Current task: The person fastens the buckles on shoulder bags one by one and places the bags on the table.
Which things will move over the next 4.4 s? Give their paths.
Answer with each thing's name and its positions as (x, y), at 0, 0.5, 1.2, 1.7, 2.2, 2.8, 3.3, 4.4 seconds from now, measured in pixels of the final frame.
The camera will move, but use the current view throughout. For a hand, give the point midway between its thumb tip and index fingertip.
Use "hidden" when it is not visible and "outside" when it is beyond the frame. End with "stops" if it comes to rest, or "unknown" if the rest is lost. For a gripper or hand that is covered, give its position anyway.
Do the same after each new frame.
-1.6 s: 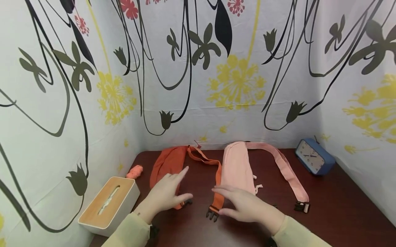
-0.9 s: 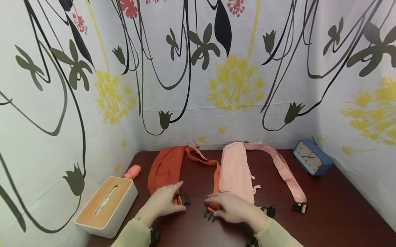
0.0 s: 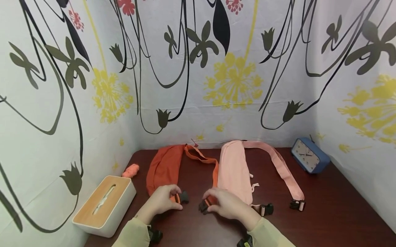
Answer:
right hand: (208, 205) (207, 196) (199, 191) (198, 192) (195, 193) (195, 194) stops

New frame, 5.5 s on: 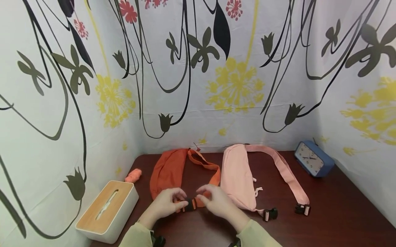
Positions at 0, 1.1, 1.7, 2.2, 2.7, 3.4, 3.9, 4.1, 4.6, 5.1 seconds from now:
left hand: (191, 201) (239, 197) (259, 200) (270, 206) (268, 212) (268, 217) (265, 217) (266, 215) (266, 211) (265, 211)
right hand: (201, 194) (276, 179) (299, 193) (303, 204) (304, 205) (299, 203) (298, 202) (295, 201) (287, 196) (281, 199)

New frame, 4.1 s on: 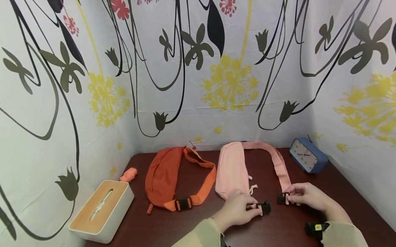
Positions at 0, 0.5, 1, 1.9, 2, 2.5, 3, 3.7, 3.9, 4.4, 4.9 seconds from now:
right hand: (290, 197) (282, 193) (276, 195) (271, 199) (271, 199) (273, 196) (276, 195) (273, 196) (272, 197) stops

